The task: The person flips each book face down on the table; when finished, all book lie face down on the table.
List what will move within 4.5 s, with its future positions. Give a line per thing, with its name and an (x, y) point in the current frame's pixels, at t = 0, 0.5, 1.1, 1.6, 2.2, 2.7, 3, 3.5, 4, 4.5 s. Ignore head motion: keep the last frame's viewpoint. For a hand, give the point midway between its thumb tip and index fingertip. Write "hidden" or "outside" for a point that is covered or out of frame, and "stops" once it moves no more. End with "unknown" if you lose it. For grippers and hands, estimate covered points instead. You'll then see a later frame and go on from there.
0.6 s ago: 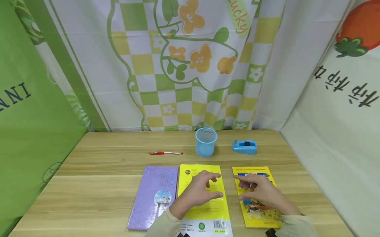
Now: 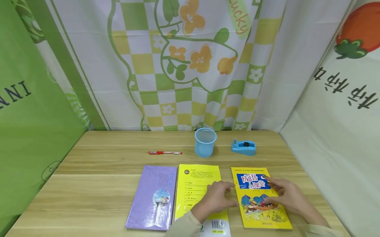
small yellow illustrated book: (259, 196) (259, 197) (258, 197) (258, 196) (254, 195) (253, 195) (253, 194) (254, 195) (253, 195) (247, 194)
left hand: (239, 194) (242, 195) (242, 198) (241, 191) (242, 184) (241, 181) (238, 182) (243, 181) (245, 180) (246, 178)
right hand: (265, 187) (269, 191) (268, 193) (268, 193) (264, 193) (261, 193) (256, 194) (249, 190) (248, 185) (248, 184)

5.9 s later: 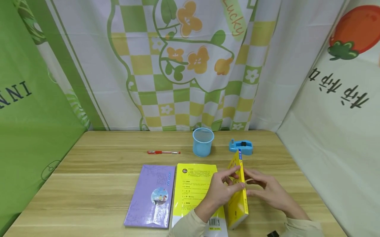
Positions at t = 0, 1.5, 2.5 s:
small yellow illustrated book: (238, 190) (251, 195) (247, 196)
left hand: (245, 174) (250, 190) (242, 196)
right hand: (244, 178) (268, 186) (264, 192)

